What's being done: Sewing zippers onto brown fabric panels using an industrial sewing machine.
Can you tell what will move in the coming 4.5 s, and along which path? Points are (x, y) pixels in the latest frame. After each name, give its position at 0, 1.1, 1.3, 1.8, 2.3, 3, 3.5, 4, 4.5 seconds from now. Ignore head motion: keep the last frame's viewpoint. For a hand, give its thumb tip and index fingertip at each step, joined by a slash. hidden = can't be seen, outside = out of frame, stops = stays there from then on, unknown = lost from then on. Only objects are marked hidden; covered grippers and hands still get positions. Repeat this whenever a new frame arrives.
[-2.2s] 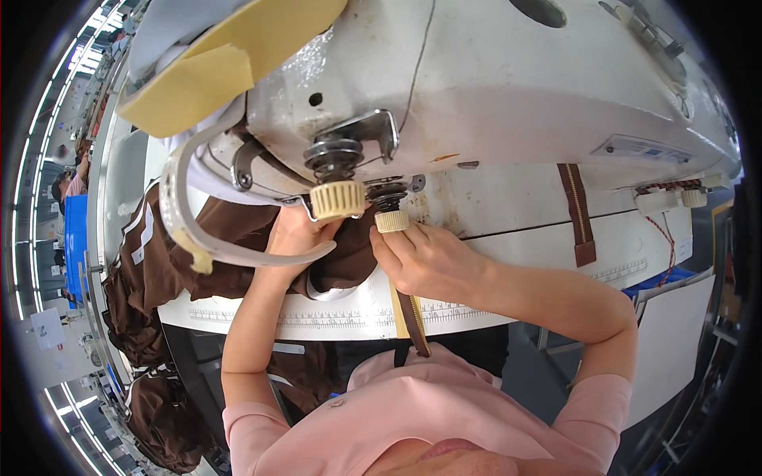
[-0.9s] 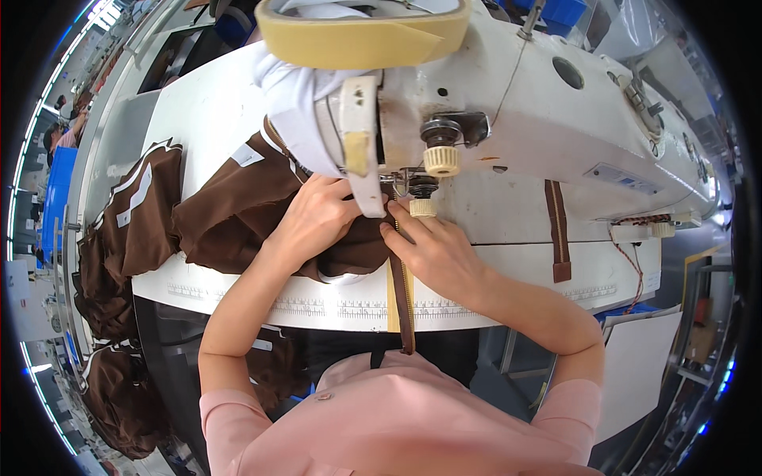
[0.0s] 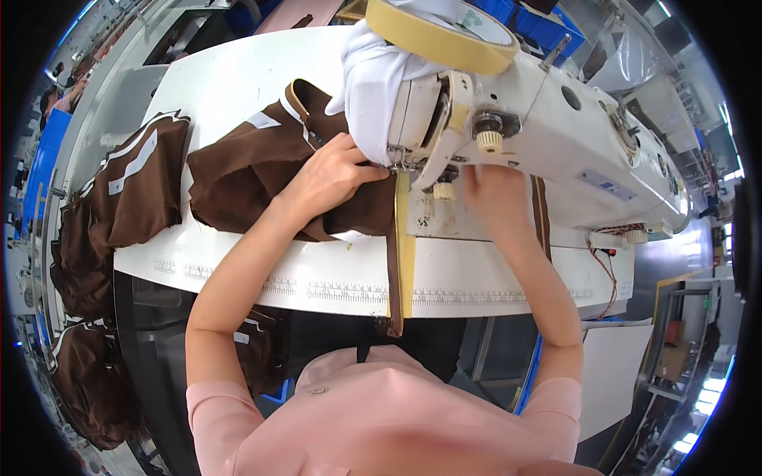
brown fabric panel with white stripes: (268, 173) (240, 177) (292, 185) (306, 231) (309, 235) (299, 252) (297, 242) stops
brown zipper with gold teeth: (395, 256) (388, 246) (396, 247) (394, 245) (396, 249) (387, 260) (391, 260) (389, 259) (381, 263)
left hand: (355, 179)/(378, 173) (252, 104)/(252, 98) (329, 273)/(342, 262) (367, 337)/(377, 328) (373, 338)/(370, 324) (365, 200)/(365, 191) (365, 191)/(368, 184) (367, 191)/(371, 185) (368, 187)/(374, 177)
right hand: (466, 169)/(471, 161) (398, 329)/(394, 319) (404, 333)/(399, 323) (403, 335)/(397, 328) (395, 345)/(393, 336) (393, 231)/(400, 216) (419, 194)/(417, 187) (392, 223)/(398, 196) (394, 227)/(388, 218)

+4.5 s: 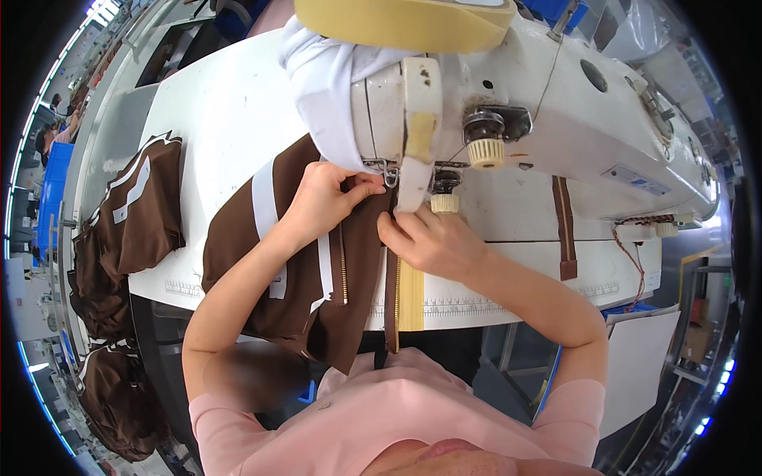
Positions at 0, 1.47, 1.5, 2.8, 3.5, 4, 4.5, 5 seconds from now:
brown fabric panel with white stripes: (298, 256) (298, 259) (298, 260) (293, 239) (297, 238) (292, 236) (284, 230) (300, 212)
brown zipper with gold teeth: (392, 271) (391, 276) (391, 277) (402, 255) (398, 259) (401, 258) (404, 254) (403, 236)
left hand: (371, 189)/(377, 178) (361, 200)/(374, 190) (360, 202)/(378, 190) (335, 358)/(344, 347) (382, 202)/(382, 182) (391, 297)/(395, 248) (325, 313)/(344, 295) (375, 314)/(384, 303)
right hand: (403, 232)/(395, 222) (405, 238)/(404, 230) (405, 239)/(404, 230) (421, 332)/(404, 326) (442, 184)/(443, 185) (421, 300)/(407, 285) (416, 341)/(409, 333) (413, 321)/(408, 308)

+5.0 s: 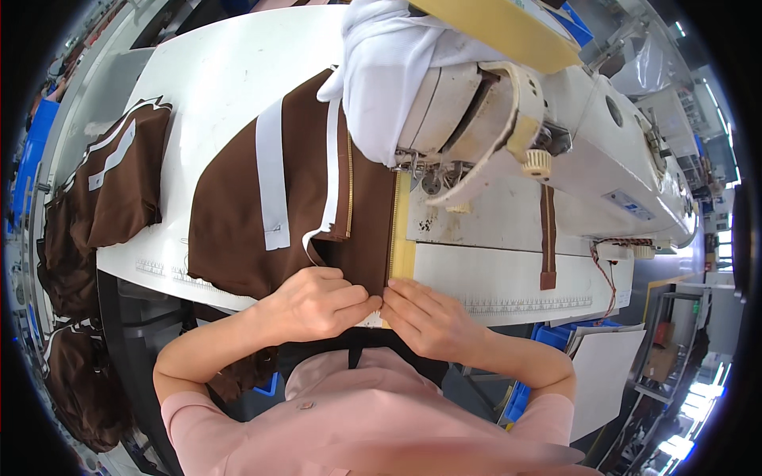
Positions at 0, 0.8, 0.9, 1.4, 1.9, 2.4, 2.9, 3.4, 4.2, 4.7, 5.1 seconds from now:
brown fabric panel with white stripes: (292, 196) (279, 112) (278, 110) (280, 113) (278, 109) (263, 102) (225, 232) (217, 339) (224, 335) stops
brown zipper with gold teeth: (392, 232) (392, 201) (392, 197) (392, 177) (378, 178) (361, 178) (342, 180) (212, 302) hidden hidden hidden
brown zipper with gold teeth: (548, 232) (548, 232) (548, 232) (548, 232) (548, 232) (548, 232) (548, 232) (548, 232) (443, 320) (433, 331) (284, 415)
left hand: (360, 309)/(371, 298) (371, 194)/(380, 189) (371, 191)/(381, 186) (373, 194)/(380, 187) (370, 191)/(381, 184) (354, 171)/(359, 160) (274, 244)/(268, 229) (184, 332)/(168, 327) (476, 219)/(494, 238) (413, 284)/(412, 264) (202, 374)/(186, 372)
right hand: (396, 319)/(393, 305) (410, 216)/(404, 203) (412, 215)/(407, 204) (412, 198)/(409, 192) (402, 196)/(408, 190) (407, 209)/(406, 196) (324, 278)/(324, 273) (399, 316)/(393, 310) (430, 377)/(430, 373) (437, 288)/(453, 251) (362, 371)/(365, 356)

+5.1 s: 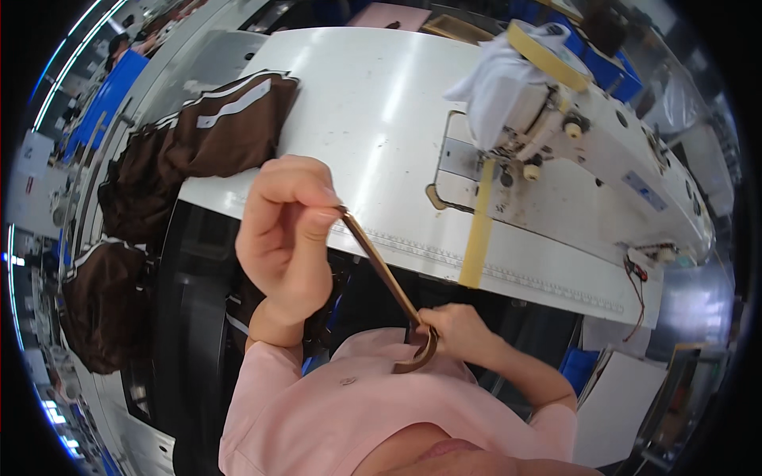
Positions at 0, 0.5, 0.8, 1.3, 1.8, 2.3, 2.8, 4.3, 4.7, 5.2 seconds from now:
brown zipper with gold teeth: (395, 289) (407, 277) (424, 294) (434, 294) (445, 294) (456, 294) (474, 262) (470, 235) (468, 234) (470, 225)
brown fabric panel with white stripes: (238, 129) (232, 129) (243, 121) (311, 171) (368, 177) (365, 192) (351, 196) (374, 237) (374, 231) (383, 200)
brown fabric panel with long white stripe: hidden hidden (146, 160) (146, 160) (205, 98) (239, 114) stops
left hand: (360, 217)/(351, 207) (259, 92)/(264, 97) (196, 95)/(190, 91) (337, 217)/(350, 168) (165, 86)/(153, 70) (449, 161)/(437, 129) (417, 130)/(418, 113) (456, 178)/(450, 171) (462, 164)/(456, 144) (444, 253)/(460, 213)
right hand: (422, 333)/(427, 320) (452, 282)/(443, 282) (449, 279)/(448, 280) (392, 262)/(391, 257) (403, 274)/(401, 263) (455, 296)/(455, 291) (476, 235)/(478, 232) (479, 210)/(476, 191) (483, 209)/(475, 190) (522, 208)/(522, 185)

